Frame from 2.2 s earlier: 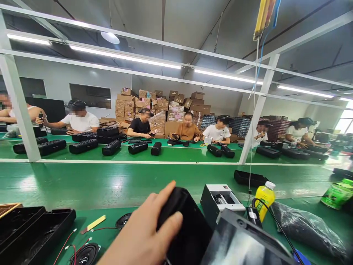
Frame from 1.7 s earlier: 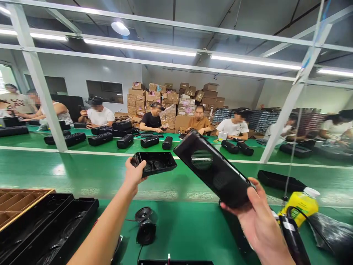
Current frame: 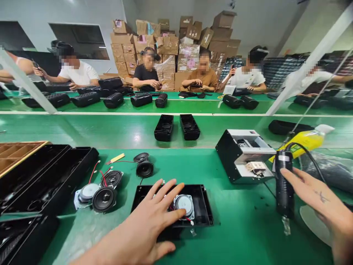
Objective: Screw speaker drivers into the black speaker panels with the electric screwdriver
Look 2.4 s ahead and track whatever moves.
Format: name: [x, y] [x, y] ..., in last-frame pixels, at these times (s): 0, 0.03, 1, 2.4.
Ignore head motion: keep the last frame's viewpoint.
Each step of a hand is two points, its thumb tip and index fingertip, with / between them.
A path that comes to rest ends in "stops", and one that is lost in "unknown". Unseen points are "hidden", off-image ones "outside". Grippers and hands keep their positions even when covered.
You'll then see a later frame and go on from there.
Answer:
black electric screwdriver: [285, 184] [286, 183] outside [279, 157]
black panel with two silver-backed drivers: [172, 205] [172, 205] [214, 198] [214, 197]
left hand: [170, 246]/[188, 212] [170, 246]/[189, 211] [206, 219]/[223, 203] [212, 223]/[221, 202]

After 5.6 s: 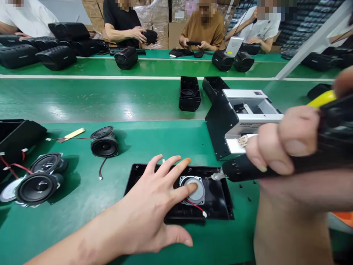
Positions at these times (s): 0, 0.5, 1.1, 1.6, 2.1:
black and white screw feeder box: [242, 123] [242, 123] [246, 124] [243, 126] [254, 119]
left hand: [199, 245]/[198, 187] [203, 197]/[200, 178] [268, 127]/[247, 80] [240, 129]/[251, 91] [225, 122]/[226, 107]

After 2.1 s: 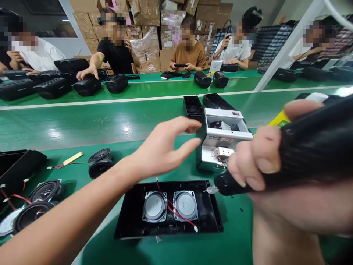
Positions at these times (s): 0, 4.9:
black electric screwdriver: [295, 151] [254, 162]
left hand: [201, 144]/[202, 130] [187, 215]/[188, 199]

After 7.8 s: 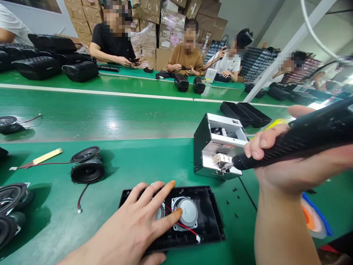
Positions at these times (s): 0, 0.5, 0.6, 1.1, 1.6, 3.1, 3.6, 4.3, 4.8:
black electric screwdriver: [301, 136] [250, 153] [240, 156] [185, 174] [184, 165] hidden hidden [344, 120] [326, 138]
left hand: [153, 249]/[184, 212] [160, 261]/[182, 216] [157, 262]/[181, 215] [158, 258]/[181, 215] [159, 256]/[181, 214] [149, 200]/[151, 208] [156, 200]/[143, 218] [150, 226]/[159, 217] [147, 247]/[159, 220]

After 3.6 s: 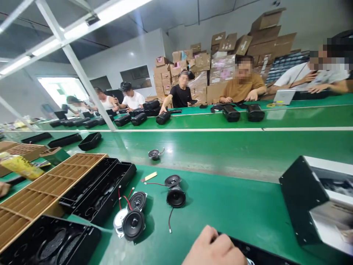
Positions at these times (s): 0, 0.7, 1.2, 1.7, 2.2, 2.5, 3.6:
black electric screwdriver: hidden hidden hidden hidden outside outside [345, 224]
left hand: [248, 258]/outside outside outside outside outside/[250, 253] outside/[250, 263] outside

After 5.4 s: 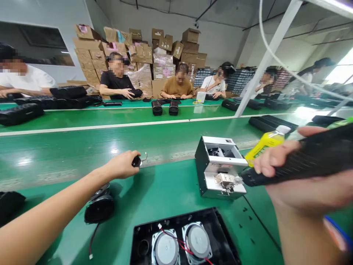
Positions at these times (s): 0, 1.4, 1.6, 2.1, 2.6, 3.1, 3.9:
black electric screwdriver: [303, 158] hidden [136, 213] [140, 196] [144, 193] [141, 202] [289, 168]
round black speaker driver with wire: [136, 161] [129, 193] stops
left hand: [140, 169]/[141, 160] outside outside/[164, 264] outside/[164, 264] outside/[165, 264] outside outside/[169, 250]

